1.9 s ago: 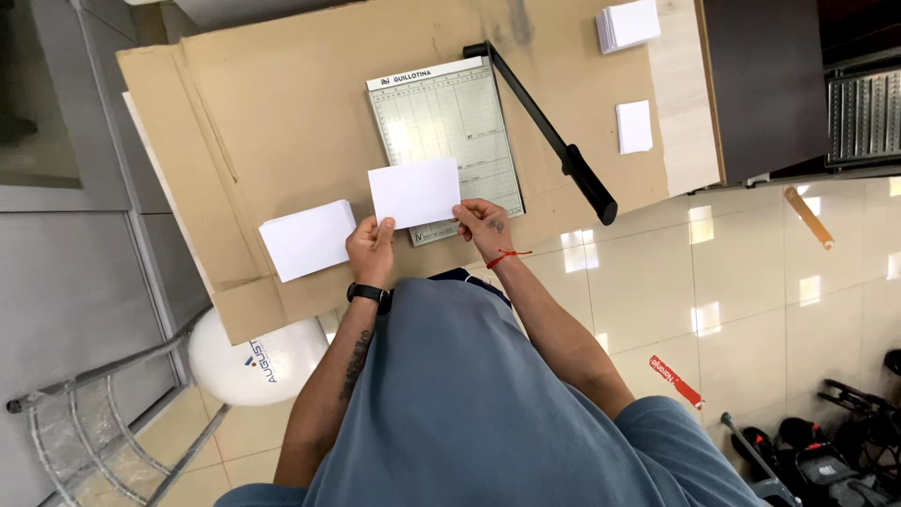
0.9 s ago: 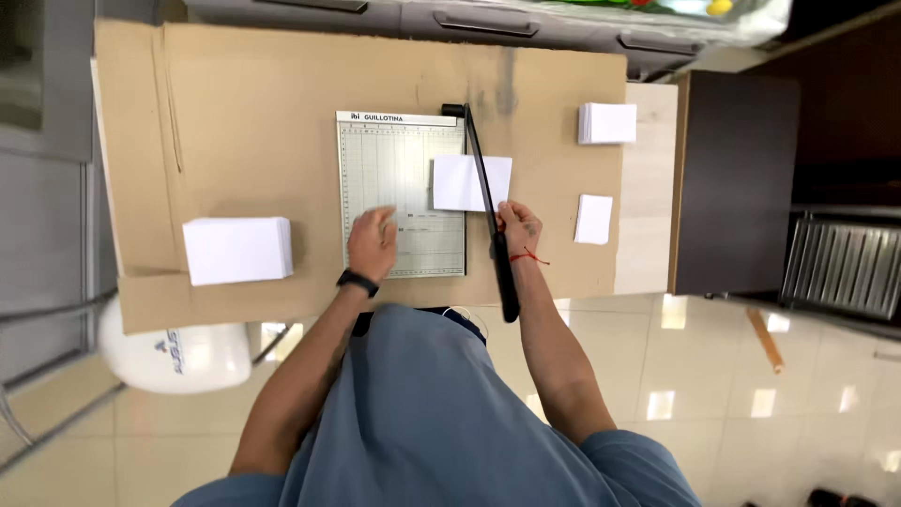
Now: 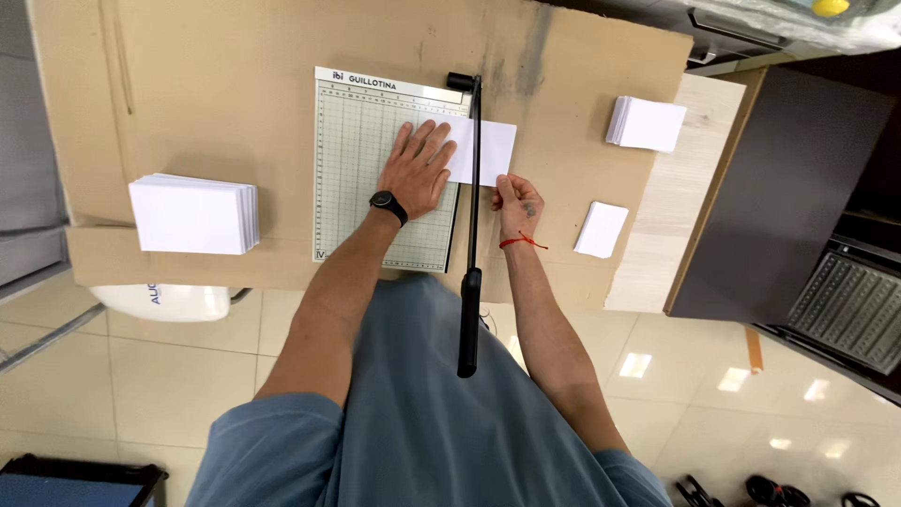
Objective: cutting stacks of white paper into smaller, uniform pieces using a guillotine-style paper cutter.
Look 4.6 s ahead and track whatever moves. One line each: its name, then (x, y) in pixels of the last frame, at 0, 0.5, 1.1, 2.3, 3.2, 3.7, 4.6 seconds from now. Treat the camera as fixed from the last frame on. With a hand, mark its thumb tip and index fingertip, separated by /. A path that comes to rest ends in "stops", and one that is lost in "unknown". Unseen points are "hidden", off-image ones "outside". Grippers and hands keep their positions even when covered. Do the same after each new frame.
thin bunch of white paper sheets: (470, 149) (476, 152) (474, 154) (463, 148) (460, 205) (519, 178) (499, 178)
left hand: (452, 169)/(455, 143) (457, 171)/(460, 145) (460, 174)/(462, 146) (466, 179)/(471, 146) (464, 234)/(476, 207) (459, 260)/(454, 228) (274, 274)/(278, 264)
right hand: (500, 174)/(501, 174) (505, 177)/(505, 177) (524, 193)/(517, 196) (460, 288)/(450, 306) (473, 220)/(472, 221) (531, 193)/(530, 207) (221, 281)/(256, 281)

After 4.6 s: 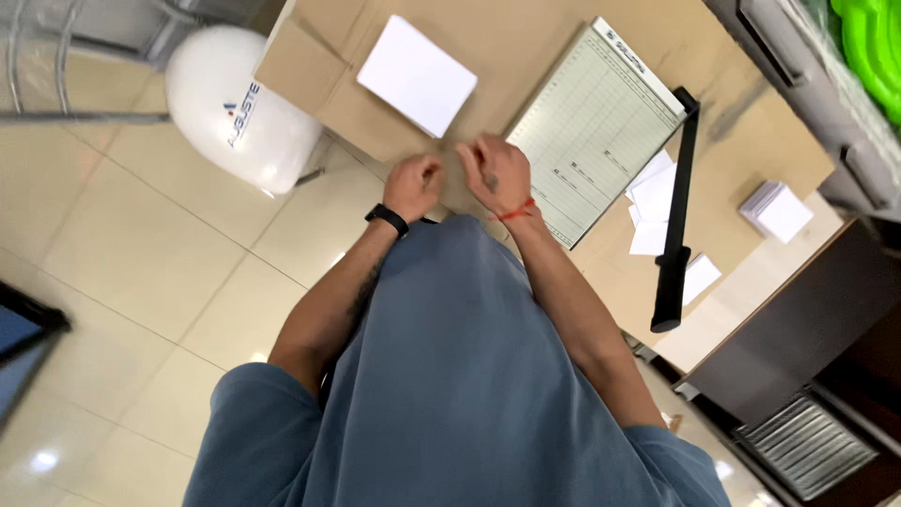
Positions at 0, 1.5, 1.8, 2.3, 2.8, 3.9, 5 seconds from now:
left hand: (440, 171)/(444, 163) (376, 120)/(360, 88) (370, 123)/(350, 91) (374, 121)/(353, 89) (376, 124)/(356, 81) (379, 102)/(374, 85) (351, 100)/(347, 71)
right hand: (456, 145)/(479, 163) (403, 118)/(413, 71) (407, 124)/(412, 68) (409, 113)/(410, 64) (403, 122)/(406, 68) (414, 111)/(414, 63) (405, 124)/(409, 71)

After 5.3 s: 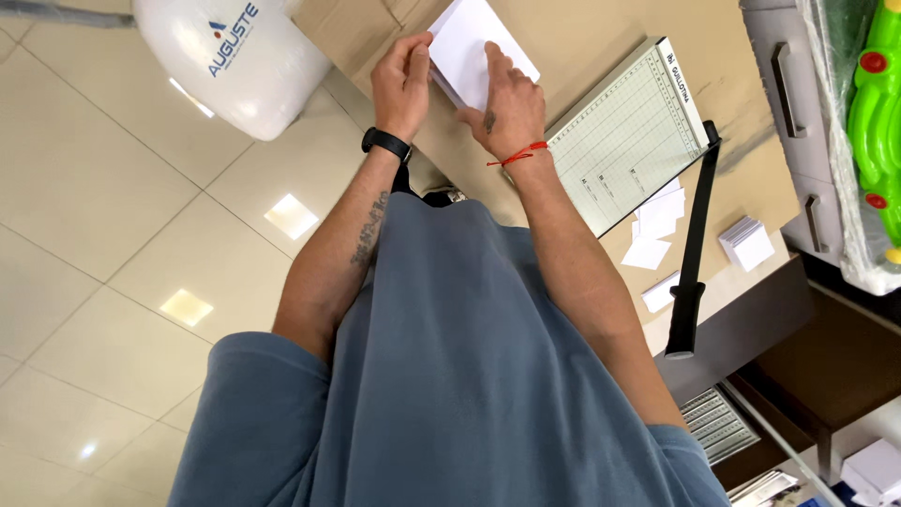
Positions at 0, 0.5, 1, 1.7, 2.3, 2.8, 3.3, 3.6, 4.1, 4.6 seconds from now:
thin bunch of white paper sheets: (481, 52) (492, 60) (579, 140) (592, 208) (598, 212) (583, 210) (589, 205) (631, 212) (670, 193) (671, 193)
left hand: (423, 45)/(432, 35) (436, 49)/(441, 51) (536, 115)/(538, 113) (572, 173)/(577, 173) (587, 187)/(592, 187) (585, 181)/(581, 186) (581, 167)/(578, 177) (623, 179)/(634, 173) (644, 195)/(676, 180) (649, 199)/(676, 182)
right hand: (458, 113)/(491, 49) (517, 98)/(517, 84) (573, 188)/(567, 189) (612, 232)/(619, 228) (610, 231)/(616, 225) (596, 225)/(596, 223) (597, 232)/(593, 231) (635, 242)/(627, 244) (668, 218)/(663, 228) (670, 219)/(662, 224)

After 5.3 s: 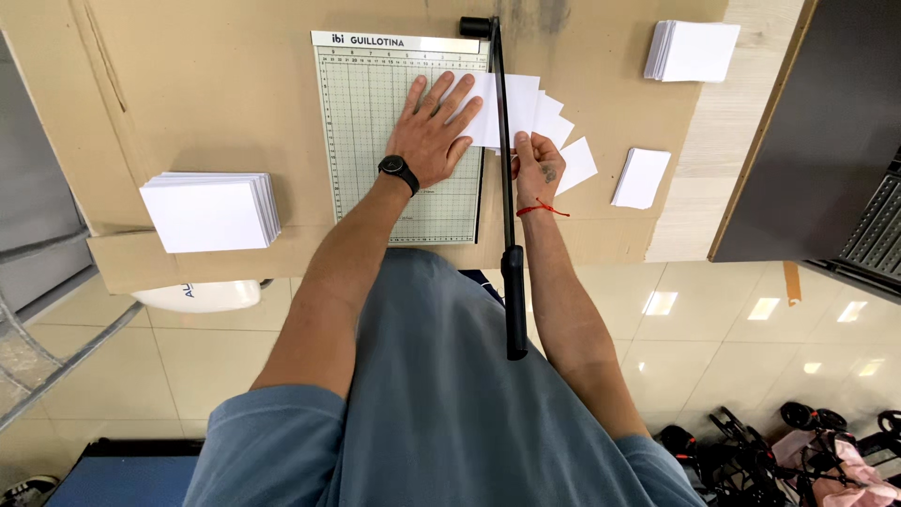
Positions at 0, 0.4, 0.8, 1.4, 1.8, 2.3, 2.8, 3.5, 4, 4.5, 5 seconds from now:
black paper cutter blade arm: (508, 190) (508, 190) (508, 190) (508, 190) (508, 190) (508, 190) (489, 185) (493, 193) stops
thin bunch of white paper sheets: (493, 110) (493, 110) (493, 110) (492, 109) (489, 109) (486, 106) (487, 106) (475, 107) (460, 127) (509, 141) (524, 135)
left hand: (472, 139)/(481, 98) (472, 138)/(481, 96) (472, 139)/(481, 96) (473, 138)/(481, 96) (472, 140)/(479, 97) (472, 139)/(480, 96) (471, 137)/(479, 93) (468, 142)/(477, 100) (468, 159)/(477, 121) (477, 214)/(476, 171) (489, 266)/(458, 198)
right hand: (520, 130)/(520, 139) (521, 129)/(521, 139) (522, 129)/(519, 137) (522, 129)/(520, 136) (521, 131)/(520, 138) (556, 235)/(504, 252) (470, 295)/(468, 295) (472, 341)/(479, 328) (486, 184)/(488, 178) (530, 151)/(525, 153) (501, 224)/(499, 234)

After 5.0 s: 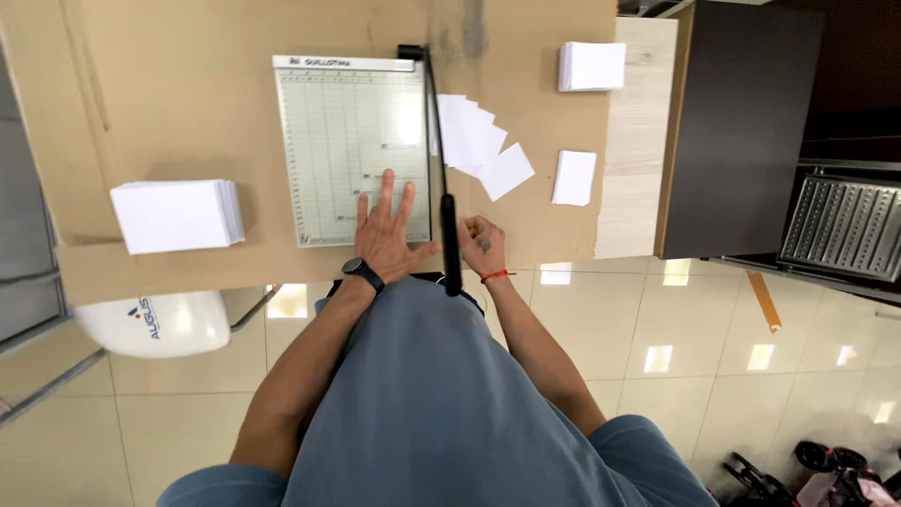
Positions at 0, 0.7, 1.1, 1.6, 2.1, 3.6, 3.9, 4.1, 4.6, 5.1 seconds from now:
thin bunch of white paper sheets: hidden hidden (131, 237) (159, 222) (165, 219) stops
left hand: (446, 246)/(412, 180) (318, 299)/(229, 253) (233, 341)/(146, 304) (213, 315)/(143, 309) (225, 313)/(151, 297) (185, 273)/(172, 256) (181, 274)/(164, 257) (176, 275)/(162, 258) (176, 278)/(149, 261) (181, 279)/(132, 261)
right hand: (459, 217)/(459, 229) (335, 248)/(343, 253) (191, 264)/(197, 256) (208, 261)/(183, 232) (213, 253)/(187, 221) (210, 246)/(160, 205) (216, 245)/(164, 202) (216, 247)/(165, 206) (214, 242)/(162, 199) (203, 237)/(169, 201)

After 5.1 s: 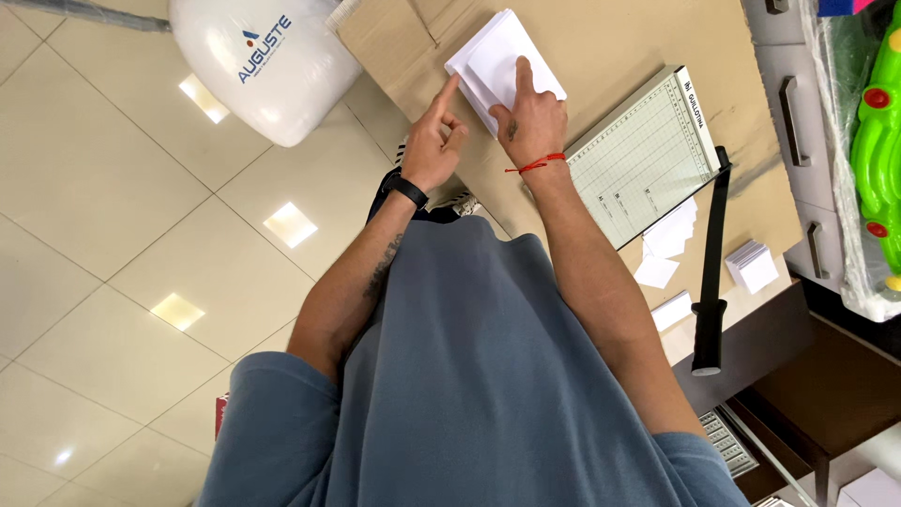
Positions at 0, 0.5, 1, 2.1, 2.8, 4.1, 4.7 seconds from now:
thin bunch of white paper sheets: (510, 66) (511, 66) (512, 67) (511, 71) (512, 69) (558, 108) (627, 217)
left hand: (462, 125)/(456, 73) (460, 124)/(445, 76) (461, 124)/(445, 76) (467, 101)/(468, 80) (461, 77)/(467, 74) (510, 94)/(509, 111) (598, 195)/(594, 207)
right hand: (494, 107)/(522, 61) (489, 119)/(525, 60) (492, 122)/(526, 61) (493, 121)/(522, 69) (491, 120)/(516, 77) (556, 169)/(555, 168) (618, 256)/(602, 248)

